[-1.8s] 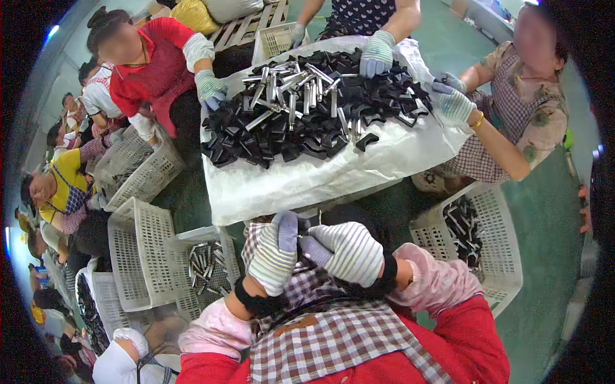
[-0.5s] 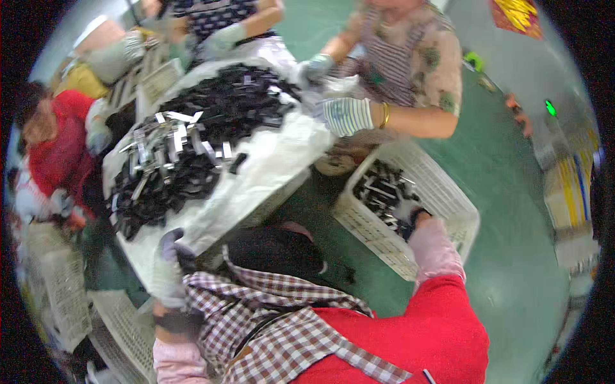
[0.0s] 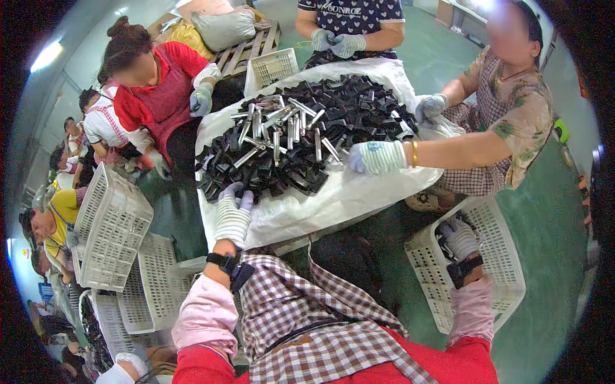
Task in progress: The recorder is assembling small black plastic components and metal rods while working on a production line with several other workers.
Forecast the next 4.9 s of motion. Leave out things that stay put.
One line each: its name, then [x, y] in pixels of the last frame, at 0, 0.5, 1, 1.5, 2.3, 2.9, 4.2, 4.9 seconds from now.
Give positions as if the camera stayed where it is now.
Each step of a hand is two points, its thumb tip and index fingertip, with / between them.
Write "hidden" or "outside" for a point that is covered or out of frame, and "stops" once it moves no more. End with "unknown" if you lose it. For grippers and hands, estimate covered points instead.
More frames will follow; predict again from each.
black plastic component: [238, 192] [252, 178] [255, 176] [274, 194] [274, 246] [277, 248] [475, 252] hidden
short metal rod: hidden hidden [299, 113] [298, 190] [277, 257] [277, 256] hidden hidden
left hand: [250, 194]/[239, 185] [267, 196]/[253, 177] [270, 190]/[259, 182] [276, 197]/[280, 191] [264, 234]/[281, 235] [269, 236]/[288, 239] [273, 201]/[273, 198] [249, 206]/[241, 202]
right hand: [445, 228]/[445, 223] [297, 158]/[284, 150] [304, 144]/[294, 133] [305, 199]/[298, 185] [285, 265]/[282, 246] [276, 265]/[284, 257] [482, 245]/[476, 236] [344, 174]/[347, 158]

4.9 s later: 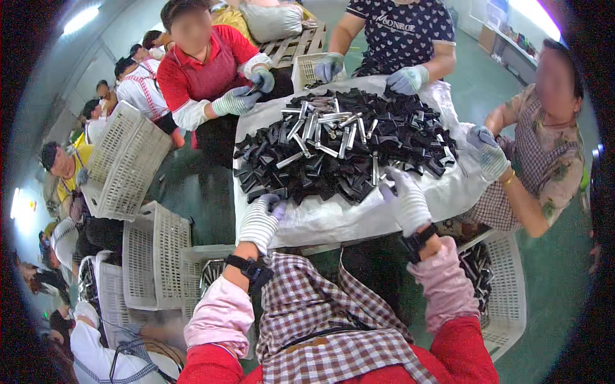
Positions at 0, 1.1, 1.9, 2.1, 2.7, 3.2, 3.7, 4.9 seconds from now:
black plastic component: [274, 203] [305, 216] [318, 249] [312, 246] [337, 242] [474, 286] hidden hidden
short metal rod: [375, 168] [329, 209] [317, 264] [312, 261] [353, 248] hidden hidden hidden
left hand: [284, 204]/[276, 198] [293, 193]/[311, 206] [310, 232]/[322, 242] [307, 235]/[320, 246] [327, 224]/[337, 231] [276, 190]/[268, 186] [293, 201]/[279, 183] [289, 210]/[283, 194]
right hand: [384, 187]/[389, 172] [340, 218]/[338, 206] [317, 274]/[329, 267] [313, 268]/[322, 264] [351, 253]/[352, 248] [472, 284]/[477, 280] [450, 237]/[451, 227] [366, 171]/[362, 163]

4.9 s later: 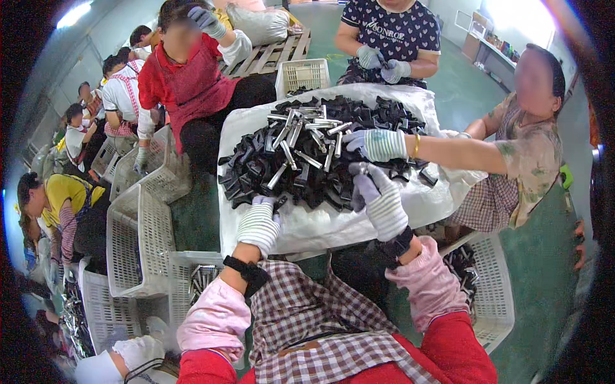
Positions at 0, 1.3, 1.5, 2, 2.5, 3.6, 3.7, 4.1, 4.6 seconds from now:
black plastic component: [277, 203] [305, 249] [315, 265] [314, 271] [322, 272] [477, 289] hidden hidden hidden
short metal rod: [363, 173] [311, 257] [314, 261] [320, 269] [326, 277] hidden hidden hidden hidden
black plastic component: hidden [269, 228] [269, 228] [269, 228] [269, 228] [269, 228] [265, 226] [252, 220] [237, 234]
left hand: [278, 217]/[272, 201] [289, 234]/[303, 238] [309, 250]/[310, 252] [311, 253]/[317, 261] [314, 254]/[326, 265] [290, 205]/[287, 202] [257, 200]/[249, 194] [258, 221]/[242, 208] [230, 214]/[232, 212]
right hand: [357, 179]/[353, 171] [313, 270]/[322, 263] [316, 282]/[324, 275] [316, 282]/[326, 276] [326, 285]/[336, 280] [472, 305]/[477, 300] [458, 294]/[461, 287] [426, 242]/[427, 232] [268, 197]/[280, 196]

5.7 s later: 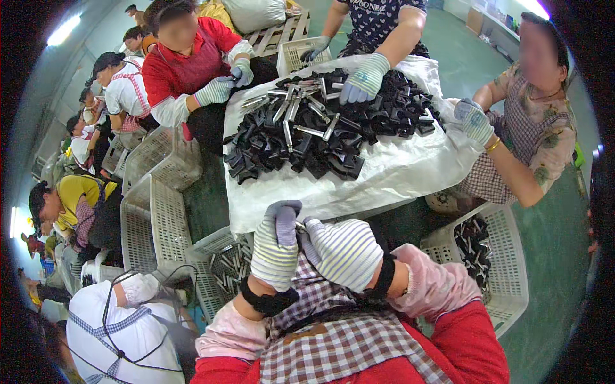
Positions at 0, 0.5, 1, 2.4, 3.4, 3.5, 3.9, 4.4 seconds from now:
black plastic component: [296, 219] [313, 224] [373, 198] hidden hidden hidden hidden hidden
short metal rod: [301, 227] [311, 233] [381, 201] hidden hidden hidden hidden hidden
black plastic component: hidden hidden hidden [279, 175] [293, 210] [294, 213] [302, 213] [299, 211]
short metal rod: hidden hidden hidden [291, 129] [304, 198] [303, 202] [313, 209] [305, 217]
left hand: [280, 206]/[295, 207] [304, 210]/[320, 218] [299, 190]/[313, 197] [284, 183]/[277, 164] [282, 192]/[295, 185] [279, 192]/[299, 189] [284, 196]/[304, 198] [290, 200]/[299, 196]
right hand: [306, 239]/[316, 232] [313, 243]/[322, 238] [384, 216]/[385, 203] [292, 140]/[289, 133] [302, 212]/[300, 190] [302, 215]/[300, 193] [321, 221]/[322, 207] [309, 230]/[320, 224]

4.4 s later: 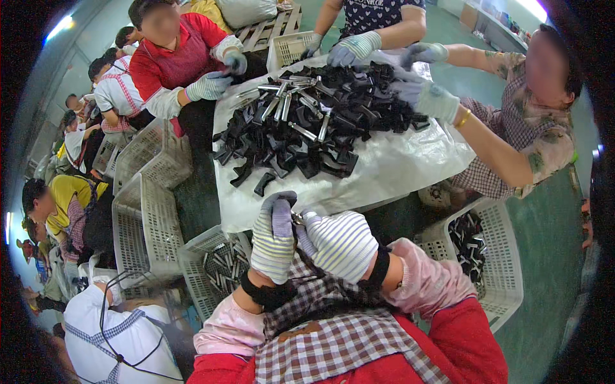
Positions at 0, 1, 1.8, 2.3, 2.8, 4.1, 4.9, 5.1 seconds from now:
shallow white plastic basket: [218, 268] [218, 268] [218, 268] [218, 268] [218, 268] [228, 281] [218, 292] [215, 293]
black plastic component: [292, 213] [301, 217] [326, 217] [474, 218] hidden hidden hidden hidden
short metal rod: [298, 219] [319, 221] [324, 231] hidden hidden hidden hidden hidden
left hand: [282, 202]/[292, 197] [284, 195]/[311, 200] [317, 209]/[326, 216] [264, 175]/[264, 172] [273, 188]/[266, 171] [251, 333]/[246, 327] [248, 324]/[243, 322] [236, 316]/[238, 315]
right hand: [302, 233]/[314, 226] [323, 231]/[334, 224] [320, 240]/[334, 240] [453, 219]/[455, 215] [473, 247]/[477, 245] [330, 216]/[321, 207] [308, 245]/[297, 236] [318, 243]/[306, 233]

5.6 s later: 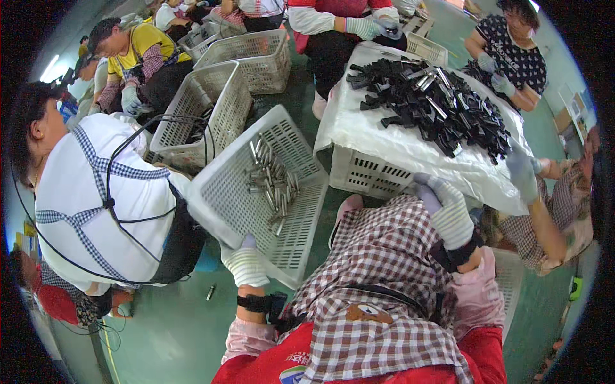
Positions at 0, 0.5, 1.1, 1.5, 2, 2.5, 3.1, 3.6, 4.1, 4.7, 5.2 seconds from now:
shallow white plastic basket: [259, 197] [240, 185] [265, 200] [474, 104] [513, 68] [526, 66] [522, 58] [519, 45] [494, 32] [251, 119] [251, 236]
left hand: [247, 234]/[229, 225] [199, 228]/[186, 218] [137, 283]/[104, 232] [127, 26]/[137, 15] [509, 20]/outside [535, 58]/[525, 23] [547, 76]/[542, 35] [530, 99]/[530, 49] [504, 90]/[488, 38] [141, 238]/[42, 145] [210, 232]/[194, 222]
right hand: [423, 191]/[419, 178] [395, 195]/[391, 182] [321, 201]/[309, 201] [406, 128]/[387, 115] [454, 103]/[443, 102] [450, 98]/[439, 92] [442, 84]/[429, 79] [417, 73]/[404, 67] [406, 71]/[390, 66] [303, 159]/[292, 168] [389, 143]/[377, 136]

